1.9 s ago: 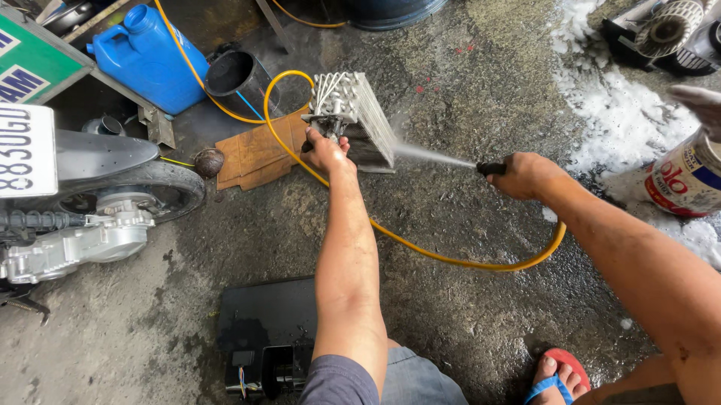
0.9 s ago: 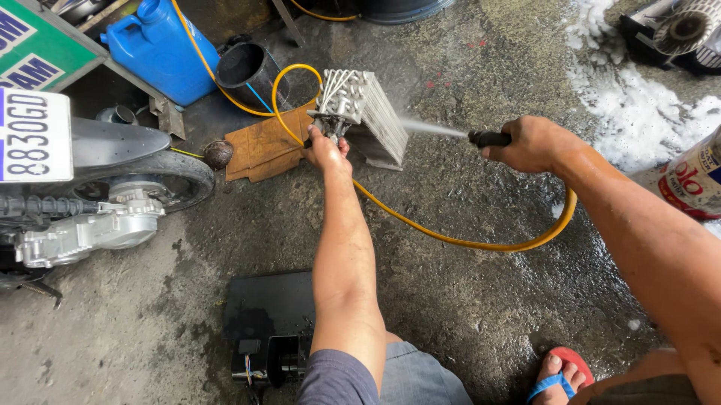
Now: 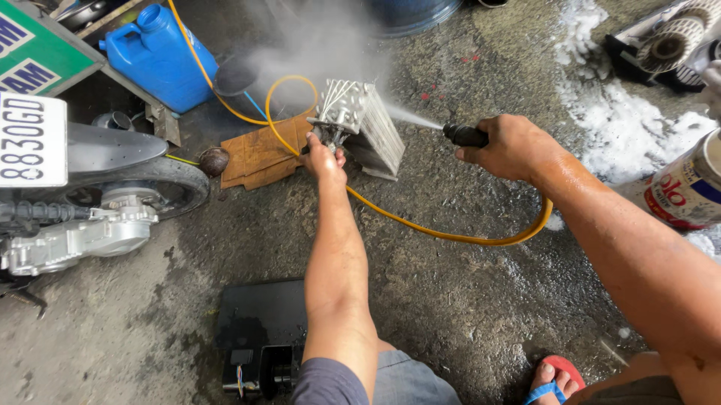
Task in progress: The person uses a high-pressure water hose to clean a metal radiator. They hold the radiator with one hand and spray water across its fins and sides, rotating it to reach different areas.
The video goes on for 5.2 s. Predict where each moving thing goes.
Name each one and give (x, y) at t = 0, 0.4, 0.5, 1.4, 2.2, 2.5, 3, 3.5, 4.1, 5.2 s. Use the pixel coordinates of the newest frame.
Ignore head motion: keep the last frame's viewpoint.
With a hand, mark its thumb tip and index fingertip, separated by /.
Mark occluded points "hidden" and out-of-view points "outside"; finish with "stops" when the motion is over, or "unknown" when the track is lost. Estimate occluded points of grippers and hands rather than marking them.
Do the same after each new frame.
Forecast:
yellow hose with black spray nozzle: (465, 136) (466, 130) (457, 132) (447, 174) (458, 154) (440, 163) (433, 156) (427, 166) (418, 170) (422, 192)
left hand: (307, 131)/(304, 149) (297, 133)/(309, 136) (298, 133)/(310, 137) (314, 125)/(312, 140) (332, 118)/(324, 137) (316, 125)/(314, 144) (323, 126)/(321, 140) stops
right hand: (458, 157)/(479, 149) (457, 151)/(479, 151) (450, 153)/(473, 154) (454, 184)/(463, 185) (461, 168)/(479, 163) (443, 176)/(460, 165) (435, 171)/(455, 164) (430, 177)/(451, 169) (418, 178)/(437, 182) (421, 199)/(437, 206)

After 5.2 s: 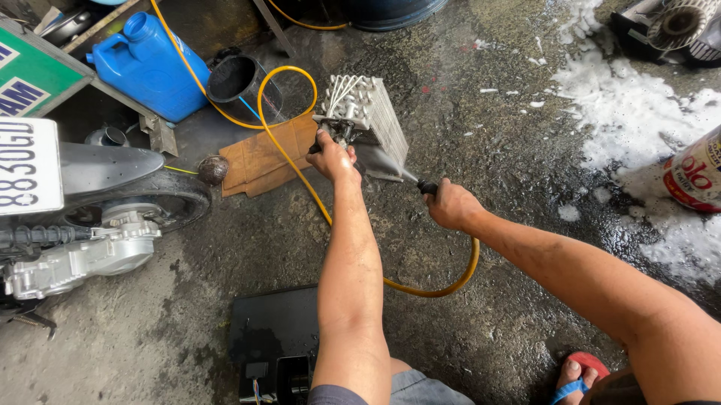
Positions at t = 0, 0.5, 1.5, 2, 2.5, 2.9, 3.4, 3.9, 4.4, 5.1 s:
finned metal radiator: (365, 124) (364, 125) (365, 126) (387, 175) (381, 176) (373, 182) (373, 175) (394, 187) (400, 186) (397, 192)
yellow hose with black spray nozzle: (428, 188) (439, 197) (494, 156) (517, 182) (519, 200) (519, 185) (519, 192) (522, 198) (520, 198) (462, 212)
left hand: (318, 130)/(322, 141) (318, 130)/(322, 143) (310, 134)/(314, 140) (320, 135)/(326, 129) (309, 143)/(313, 137) (299, 151)/(305, 149) (305, 138)/(301, 142) (357, 119)/(353, 115) (368, 121)/(359, 118) (353, 124)/(346, 117)
right hand: (427, 195)/(444, 201) (436, 203)/(454, 212) (489, 169)/(499, 175) (516, 197)/(521, 191) (520, 215)/(519, 205) (520, 202)/(519, 191) (523, 209)/(520, 204) (523, 214)/(523, 201) (524, 214)/(521, 204) (481, 230)/(487, 202)

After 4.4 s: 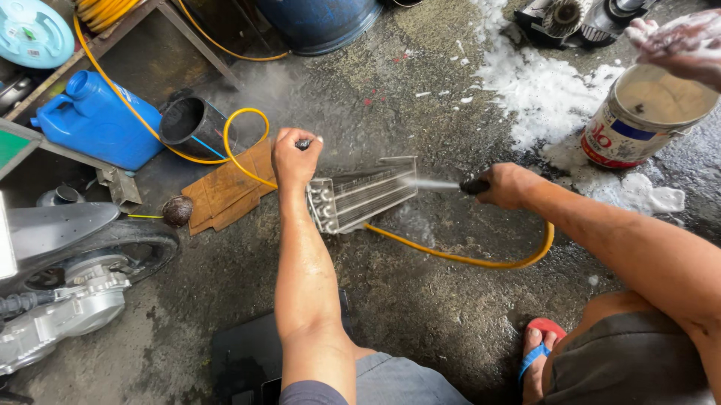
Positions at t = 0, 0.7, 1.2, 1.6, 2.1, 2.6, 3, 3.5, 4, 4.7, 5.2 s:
yellow hose with black spray nozzle: (473, 187) (415, 209) (403, 227) (422, 230) (407, 236) (463, 198) (463, 194) (452, 189) (426, 190) (419, 184) (433, 185)
left hand: (319, 140)/(310, 138) (307, 145)/(299, 139) (305, 140)/(293, 133) (303, 140)/(291, 134) (303, 138)/(291, 130) (324, 143)/(316, 121) (340, 130)/(328, 113) (347, 130)/(338, 113) (345, 124)/(337, 112) (350, 119)/(349, 116) (349, 115)/(345, 112)
right hand: (479, 201)/(476, 192) (434, 223)/(436, 197) (421, 249)/(421, 215) (432, 246)/(441, 220) (420, 258)/(426, 225) (464, 209)/(480, 211) (465, 207)/(483, 212) (454, 203)/(471, 208) (429, 206)/(443, 200) (418, 201)/(437, 198) (437, 199)/(452, 207)

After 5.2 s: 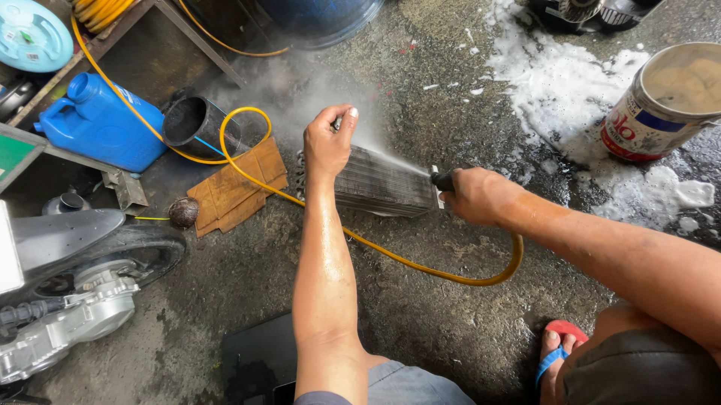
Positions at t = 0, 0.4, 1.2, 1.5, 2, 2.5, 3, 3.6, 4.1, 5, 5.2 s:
finned metal radiator: (372, 181) (371, 186) (368, 182) (349, 196) (344, 225) (344, 232) (312, 248) (331, 251) (322, 236) (331, 212) (330, 210)
yellow hose with black spray nozzle: (443, 181) (487, 190) (501, 190) (508, 190) (484, 192) (474, 199) (449, 193) (442, 199) (455, 198) (446, 197) (452, 196)
left hand: (355, 112)/(350, 108) (352, 111)/(348, 109) (321, 136)/(316, 120) (286, 159)/(280, 142) (272, 221)/(261, 222) (268, 242)/(261, 255) (238, 281)/(241, 286) (251, 265)/(251, 274) (249, 263)/(245, 272) (299, 270)/(279, 273) (304, 265)/(282, 258)
right hand: (447, 197)/(463, 204) (486, 194)/(503, 205) (494, 199)/(521, 205) (501, 198)/(530, 209) (482, 199)/(504, 205) (477, 202)/(496, 211) (452, 197)/(467, 202) (463, 209)/(469, 216) (473, 213)/(479, 216) (454, 206)/(470, 208) (461, 204)/(473, 209)

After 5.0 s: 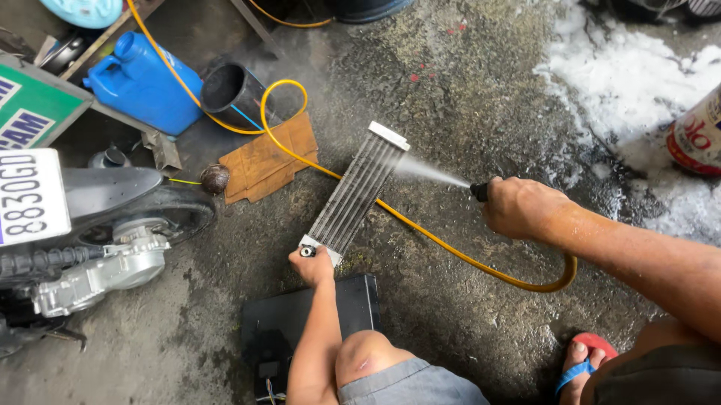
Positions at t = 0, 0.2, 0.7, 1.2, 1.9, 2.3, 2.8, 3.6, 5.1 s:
finned metal radiator: (356, 194) (356, 191) (367, 140) (375, 134) (376, 131) (371, 134) (365, 139) (366, 132) (370, 134)
yellow hose with black spray nozzle: (480, 191) (486, 190) (497, 163) (484, 160) (480, 154) (480, 153) (479, 148) (431, 141) (417, 157)
left hand: (320, 247)/(299, 248) (324, 243)/(304, 233) (334, 148)/(323, 125) (345, 140)/(344, 113) (336, 145)/(343, 119) (322, 150)/(330, 130) (313, 166)/(320, 143) (325, 152)/(334, 129) (333, 139)/(329, 112)
right hand: (488, 201)/(504, 206) (495, 200)/(507, 207) (500, 162)/(514, 172) (491, 176)/(496, 175) (487, 172)/(492, 174) (488, 165)/(495, 175) (488, 160)/(493, 170) (439, 153)/(446, 147) (427, 174)/(430, 150)

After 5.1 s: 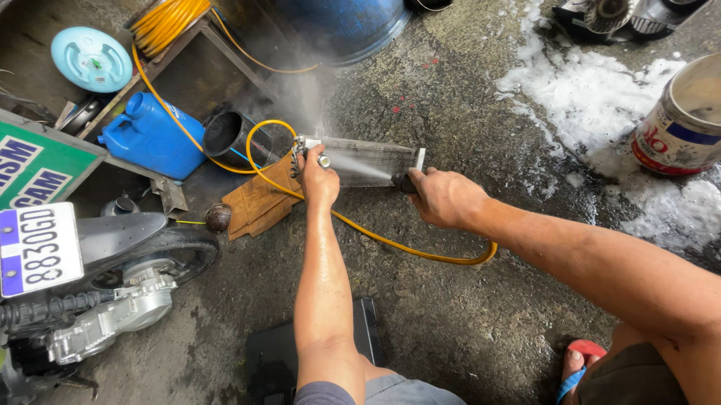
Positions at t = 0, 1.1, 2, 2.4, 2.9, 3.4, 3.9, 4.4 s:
finned metal radiator: (360, 163) (360, 164) (370, 156) (365, 159) (358, 168) (363, 163) (378, 149) (379, 151)
yellow hose with black spray nozzle: (403, 181) (438, 177) (488, 169) (490, 166) (476, 169) (464, 173) (481, 179) (447, 177)
left hand: (326, 171)/(320, 147) (327, 170)/(321, 145) (332, 167)/(340, 151) (324, 176)/(330, 157) (319, 175)/(313, 156) (331, 171)/(329, 147) (355, 157)/(359, 134) (358, 159)/(361, 132)
right hand: (413, 196)/(415, 174) (449, 190)/(457, 197) (488, 178)/(499, 181) (491, 174)/(501, 185) (480, 176)/(491, 189) (475, 180)/(481, 188) (483, 184)/(487, 180) (455, 186)/(463, 181)

